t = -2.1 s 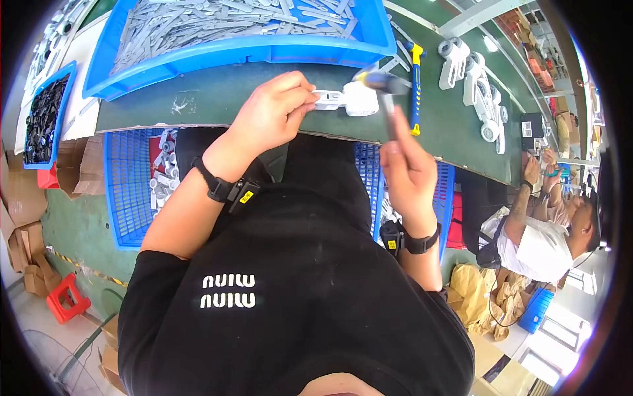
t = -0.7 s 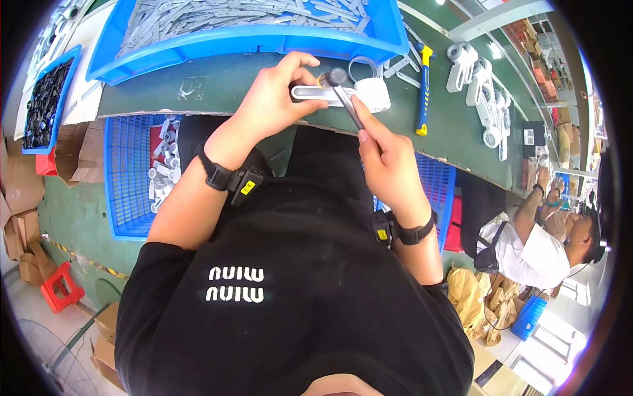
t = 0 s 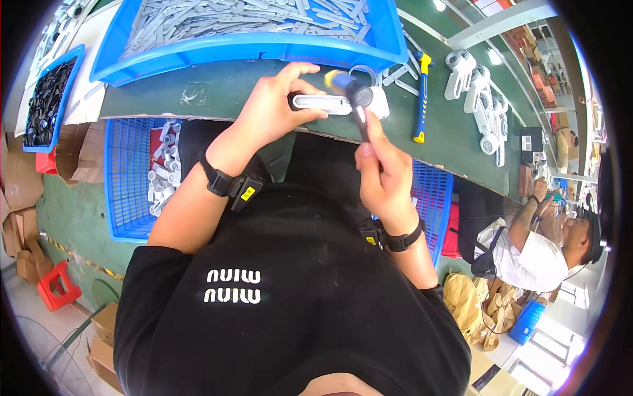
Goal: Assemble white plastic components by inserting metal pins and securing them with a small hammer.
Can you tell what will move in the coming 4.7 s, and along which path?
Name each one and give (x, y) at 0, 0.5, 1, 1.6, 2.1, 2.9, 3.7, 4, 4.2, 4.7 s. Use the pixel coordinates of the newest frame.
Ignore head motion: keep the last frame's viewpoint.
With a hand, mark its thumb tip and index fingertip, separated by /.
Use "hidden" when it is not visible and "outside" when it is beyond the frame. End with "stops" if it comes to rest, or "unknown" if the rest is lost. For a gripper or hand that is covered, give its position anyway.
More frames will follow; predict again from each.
white handheld fan body: (341, 103) (348, 106) (299, 92) (312, 106) (312, 106) (320, 110) (324, 112) (325, 113) (324, 112) (337, 112)
small black-handled mallet: (362, 124) (388, 132) (387, 128) (399, 107) (399, 110) (386, 96) (370, 99) stops
grey plastic strip: hidden hidden hidden hidden (300, 22) (336, 106) (336, 109) (336, 110) (335, 109) (343, 110)
left hand: (322, 114)/(317, 70) (321, 115)/(319, 100) (297, 84)/(292, 48) (347, 44)/(346, 36) (284, 20)/(285, 20) (324, 113)/(330, 93) (324, 120)/(317, 108) (324, 120)/(318, 109) (321, 116)/(321, 106) (334, 124)/(337, 110)
right hand: (362, 149)/(361, 109) (384, 161)/(383, 125) (388, 141)/(387, 111) (386, 116)/(377, 103) (382, 121)/(376, 107) (362, 105)/(359, 97) (358, 112)/(358, 110) stops

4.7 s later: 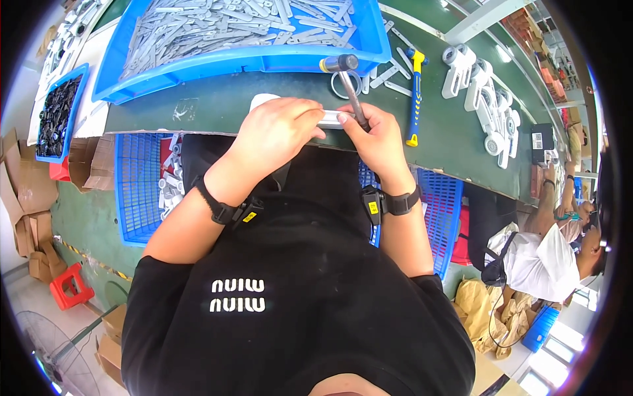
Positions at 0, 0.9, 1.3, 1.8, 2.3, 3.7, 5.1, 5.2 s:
white handheld fan body: (322, 119) (327, 119) (329, 118) (329, 120) (314, 106) stops
small black-handled mallet: (355, 105) (378, 148) (404, 150) (390, 141) (386, 151) (340, 127) (351, 117) (366, 112)
left hand: (319, 131)/(320, 117) (317, 124)/(314, 124) (319, 124)/(314, 122) (319, 127)/(318, 120) (285, 141)/(300, 135) (284, 123)/(284, 110) (297, 120)/(295, 109) (297, 119)/(294, 109)
right hand: (341, 116)/(342, 116) (380, 170)/(376, 141) (391, 168)/(401, 135) (380, 171)/(385, 135) (376, 178)/(387, 137) (350, 156)/(339, 120) (351, 153)/(349, 112) (355, 151)/(358, 109)

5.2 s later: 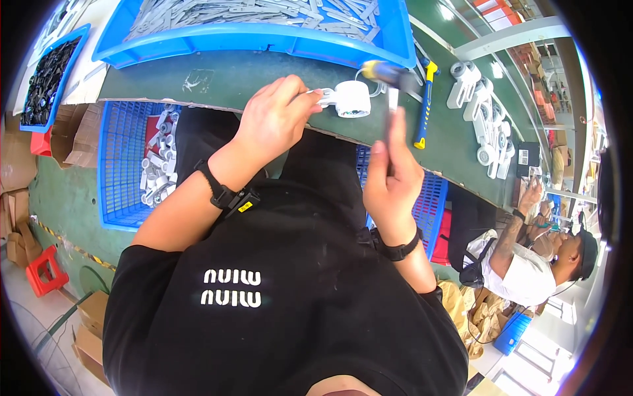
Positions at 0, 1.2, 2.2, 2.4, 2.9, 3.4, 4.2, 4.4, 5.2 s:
white handheld fan body: (341, 99) (346, 101) (347, 104) (339, 104) (349, 108) (344, 106) (359, 110) (353, 106) (286, 119)
small black-handled mallet: (392, 111) (344, 118) (324, 120) (304, 124) (346, 130) (353, 139) (422, 110) (413, 96) (419, 128)
grey plastic ring: (370, 83) (370, 83) (370, 83) (370, 83) (370, 83) (370, 83) (370, 83) (370, 83) (330, 128)
left hand: (318, 108)/(318, 97) (312, 108)/(307, 75) (305, 112)/(293, 64) (308, 111)/(293, 64) (312, 116)/(301, 94) (313, 116)/(305, 102) (346, 125)/(355, 86) (349, 125)/(348, 92) (313, 116)/(305, 85)
right hand: (374, 146)/(387, 107) (362, 148)/(362, 112) (339, 153)/(320, 113) (334, 153)/(318, 113) (364, 163)/(357, 125) (372, 164)/(366, 129) (399, 133)/(419, 108) (396, 124)/(409, 100) (349, 153)/(343, 140)

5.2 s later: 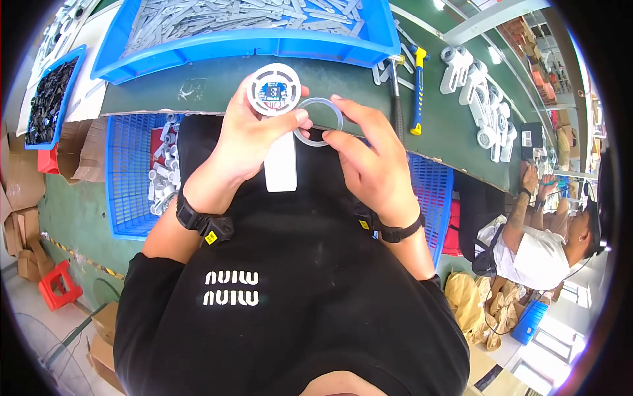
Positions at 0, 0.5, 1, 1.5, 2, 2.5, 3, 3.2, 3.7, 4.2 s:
white handheld fan body: (276, 117) (299, 118) (310, 131) (327, 123) (313, 131) (316, 134) (318, 145) (319, 152) (320, 157) (353, 191)
grey plastic ring: (318, 121) (338, 138) (382, 140) (395, 143) (372, 141) (355, 154) (355, 155) (354, 169) (352, 173) (378, 200)
left hand: (301, 111)/(291, 83) (322, 130)/(308, 83) (330, 141)/(324, 97) (343, 143)/(338, 67) (327, 160)/(330, 67) (324, 172)/(331, 78) (327, 176)/(335, 100) (330, 198)/(337, 114) (337, 204)/(344, 122) (353, 222)/(378, 173)
right hand: (341, 144)/(331, 132) (372, 132)/(321, 117) (414, 153)/(363, 109) (404, 178)/(399, 94) (348, 165)/(387, 111) (328, 174)/(365, 120) (325, 175)/(357, 123) (321, 182)/(356, 133) (319, 180)/(353, 139) (437, 122)/(338, 86)

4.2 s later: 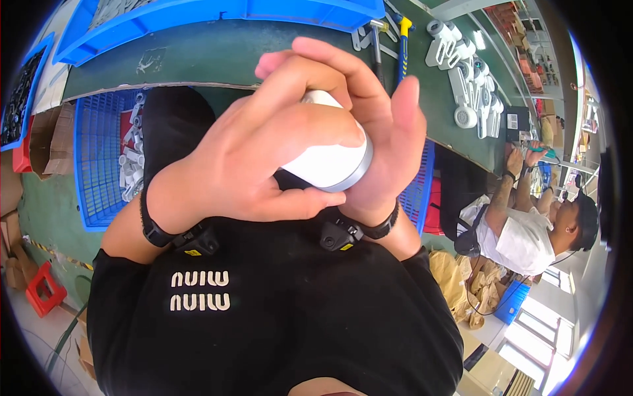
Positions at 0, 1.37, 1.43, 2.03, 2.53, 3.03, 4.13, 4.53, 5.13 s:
white handheld fan body: (324, 160) (281, 198) (278, 198) (275, 237) (269, 214) (258, 189) (287, 176) (284, 180) (285, 151)
grey plastic ring: (357, 170) (314, 191) (310, 192) (304, 235) (295, 211) (281, 189) (308, 179) (304, 183) (309, 165)
left hand: (326, 199)/(356, 137) (292, 268)/(316, 202) (290, 275)/(313, 204) (298, 239)/(324, 199) (289, 238)/(306, 188) (272, 221)/(288, 153) (290, 214)/(308, 158) (294, 221)/(312, 154) (291, 188)/(336, 111)
right hand: (430, 78)/(307, 35) (364, 169)/(263, 74) (371, 174)/(262, 71) (308, 144)/(227, 146) (311, 99)/(233, 117) (279, 86)/(230, 108) (361, 110)/(294, 99) (353, 112)/(284, 110) (365, 92)/(294, 85)

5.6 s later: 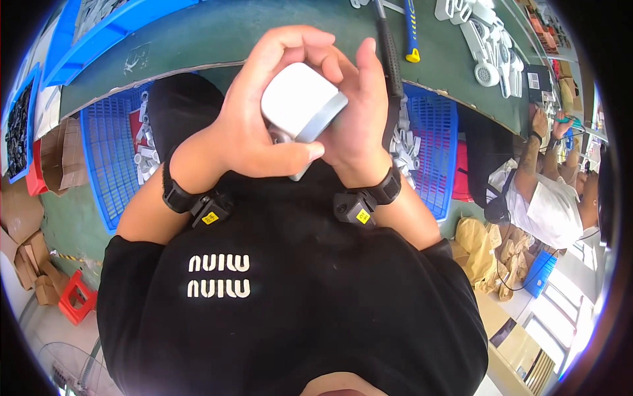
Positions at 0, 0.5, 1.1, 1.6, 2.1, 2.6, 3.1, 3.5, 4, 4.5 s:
white handheld fan body: (297, 103) (304, 120) (301, 139) (270, 119) (279, 136) (272, 130) (292, 132) (291, 142) (295, 140) (280, 140)
grey plastic ring: (322, 118) (319, 151) (317, 168) (321, 125) (346, 136) (352, 132) (362, 130) (351, 131) (346, 131) (322, 137)
left hand: (316, 145)/(334, 48) (308, 174)/(319, 30) (312, 182)/(337, 53) (302, 138)/(287, 64) (297, 210)/(303, 68) (305, 219)/(278, 35) (310, 218)/(294, 38) (314, 211)/(315, 59) (313, 181)/(326, 72) (297, 165)/(306, 89)
right hand: (373, 40)/(297, 44) (407, 103)/(300, 83) (397, 142)/(298, 99) (280, 162)/(312, 66) (311, 189)/(312, 80) (345, 188)/(319, 65) (322, 193)/(326, 65) (307, 192)/(320, 69) (295, 189)/(312, 70) (290, 185)/(293, 82)

